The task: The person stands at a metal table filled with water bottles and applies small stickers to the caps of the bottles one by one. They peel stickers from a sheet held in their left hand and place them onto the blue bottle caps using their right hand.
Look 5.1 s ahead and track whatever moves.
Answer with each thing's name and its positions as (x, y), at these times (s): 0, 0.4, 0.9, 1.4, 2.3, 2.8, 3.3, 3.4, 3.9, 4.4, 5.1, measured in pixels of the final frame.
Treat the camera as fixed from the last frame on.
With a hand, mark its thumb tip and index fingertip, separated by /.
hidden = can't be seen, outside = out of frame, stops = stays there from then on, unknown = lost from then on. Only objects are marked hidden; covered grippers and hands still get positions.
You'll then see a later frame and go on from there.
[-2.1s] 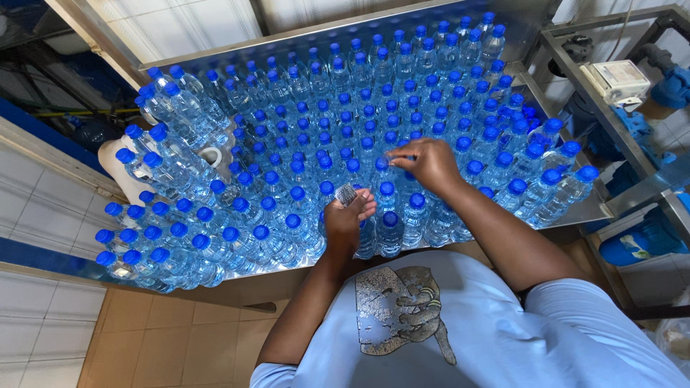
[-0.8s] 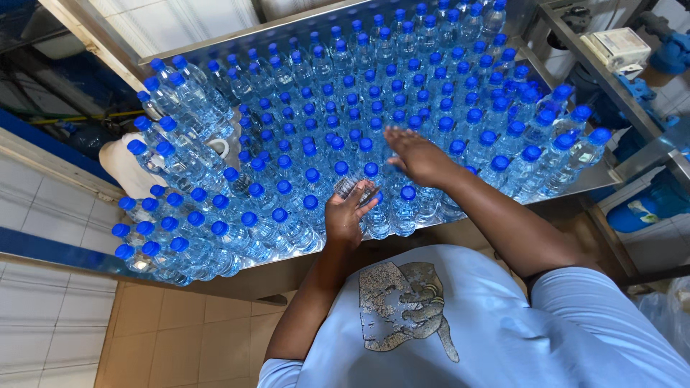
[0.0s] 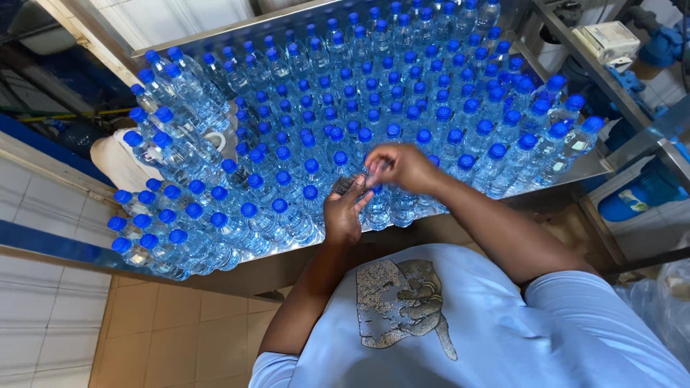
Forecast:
bundle of clear plastic cap seals: (349, 185) (362, 186) (387, 178) (387, 168) (386, 170) (387, 174) (389, 172) (390, 174) (389, 176) (379, 181) (358, 174)
left hand: (362, 179)/(360, 178) (378, 183)/(375, 183) (405, 180)/(402, 181) (395, 160)/(395, 160) (392, 170)/(392, 163) (394, 172)/(393, 165) (394, 174)/(395, 165) (397, 173)/(397, 168) (403, 171)/(399, 170) (388, 176)/(386, 175) (371, 167)/(369, 169)
right hand: (374, 183)/(366, 169) (382, 186)/(384, 177) (421, 177)/(409, 178) (435, 133)/(429, 130) (420, 135)/(420, 134) (420, 145)/(420, 140) (428, 148)/(417, 120) (417, 151)/(412, 135) (417, 154)/(414, 150) (417, 150)/(415, 145) (414, 158)/(413, 151)

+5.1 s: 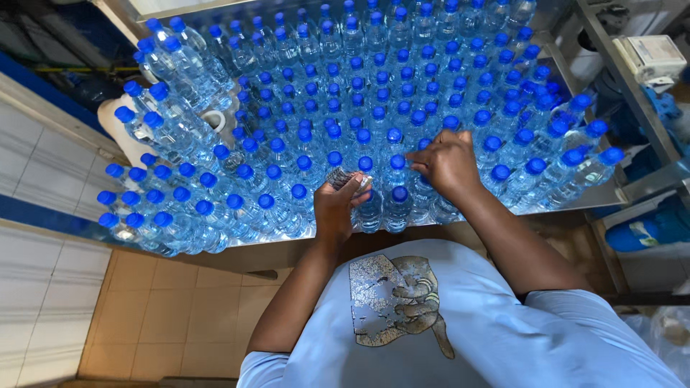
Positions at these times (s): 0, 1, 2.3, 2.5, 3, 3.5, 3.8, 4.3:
bundle of clear plastic cap seals: (348, 180) (353, 187) (371, 185) (369, 186) (377, 190) (375, 194) (374, 200) (371, 200)
left hand: (362, 175)/(360, 176) (361, 186)/(363, 186) (387, 190)/(388, 186) (383, 191)/(384, 187) (382, 190)/(389, 190) (382, 194)/(387, 194) (390, 207)/(390, 203) (385, 209)/(385, 206)
right hand: (411, 168)/(411, 160) (383, 196)/(386, 160) (431, 182)/(435, 179) (422, 171)/(425, 162) (427, 189)/(423, 162) (419, 185)/(436, 161) (397, 206)/(397, 199) (392, 222)/(383, 217)

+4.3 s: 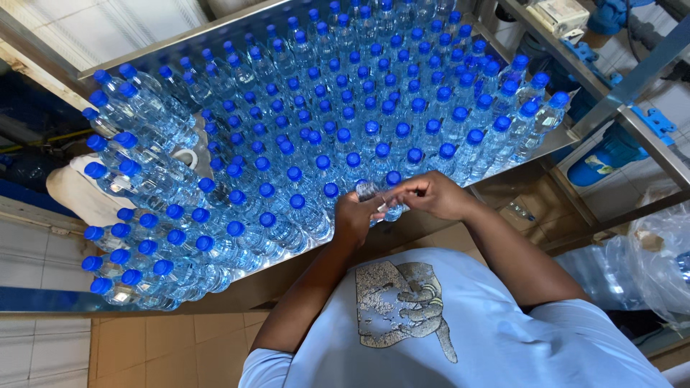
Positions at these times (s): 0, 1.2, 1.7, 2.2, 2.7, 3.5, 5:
bundle of clear plastic cap seals: (369, 193) (362, 199) (353, 209) (344, 210) (334, 221) (331, 203) (310, 185)
left hand: (384, 197)/(383, 194) (366, 196)/(371, 196) (363, 208)/(363, 208) (358, 216)/(356, 213) (348, 225)/(348, 224) (348, 200)/(344, 201) (324, 187)/(324, 185)
right hand: (398, 204)/(389, 202) (396, 186)/(398, 159) (374, 207)/(377, 186) (365, 206)/(365, 199) (351, 241)/(340, 243) (376, 190)/(375, 184) (331, 182)/(335, 176)

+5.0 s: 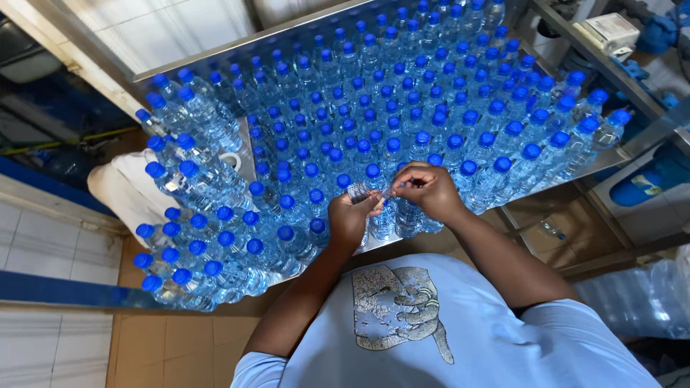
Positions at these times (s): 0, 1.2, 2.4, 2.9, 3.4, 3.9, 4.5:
bundle of clear plastic cap seals: (363, 194) (357, 192) (360, 192) (345, 190) (340, 190) (351, 188) (353, 198)
left hand: (378, 197)/(377, 195) (359, 189)/(368, 189) (371, 197)/(372, 198) (357, 186)/(363, 189) (346, 187)/(356, 185) (356, 186)/(361, 184) (368, 193)/(364, 191)
right hand: (389, 193)/(393, 187) (392, 190)/(391, 161) (381, 199)/(380, 194) (402, 140)/(402, 134) (393, 138)/(392, 133) (377, 174)/(383, 143) (373, 189)/(371, 186)

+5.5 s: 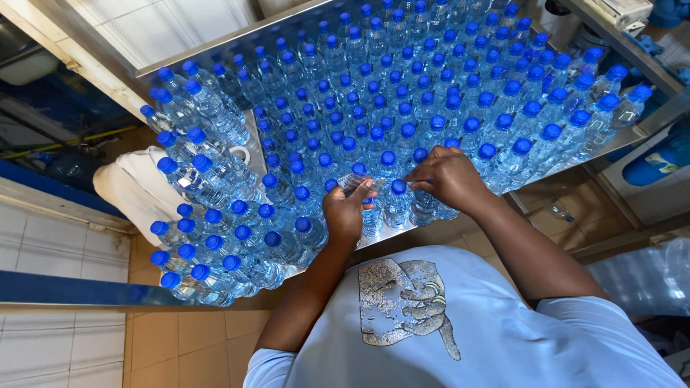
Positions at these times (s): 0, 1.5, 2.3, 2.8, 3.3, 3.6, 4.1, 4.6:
bundle of clear plastic cap seals: (355, 184) (362, 177) (346, 179) (351, 180) (348, 181) (345, 180) (336, 189) (320, 189)
left hand: (369, 182)/(370, 181) (380, 179)/(379, 177) (363, 177)/(362, 174) (359, 178)/(362, 175) (357, 180)/(358, 180) (362, 182)/(360, 178) (351, 191)/(351, 190) (336, 190)/(336, 189)
right hand: (410, 189)/(410, 181) (394, 166)/(392, 164) (397, 159)/(393, 150) (375, 161)/(376, 150) (370, 174)/(368, 154) (363, 182)/(362, 177) (367, 170)/(354, 168) (378, 129)/(377, 123)

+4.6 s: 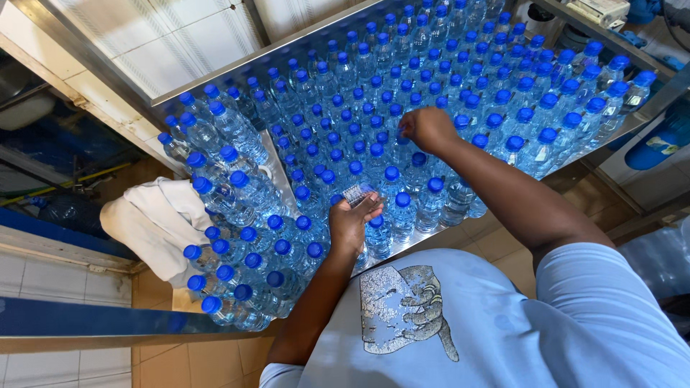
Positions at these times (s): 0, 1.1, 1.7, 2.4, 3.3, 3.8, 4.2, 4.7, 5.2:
bundle of clear plastic cap seals: (357, 196) (364, 184) (364, 179) (353, 187) (339, 189) (348, 190) (346, 194) (323, 198) (310, 206)
left hand: (374, 196)/(373, 195) (377, 180)/(377, 178) (379, 177)/(378, 175) (366, 177)/(366, 177) (345, 183)/(346, 178) (361, 181)/(356, 183) (359, 189)/(354, 189) (333, 189)/(328, 190) (314, 200)/(312, 200)
right hand: (402, 135)/(400, 129) (381, 169)/(379, 166) (389, 163)/(389, 159) (384, 139)/(381, 138) (374, 179)/(365, 149) (366, 182)/(367, 176) (373, 183)/(368, 180) (355, 163)/(353, 160) (349, 195)/(343, 169)

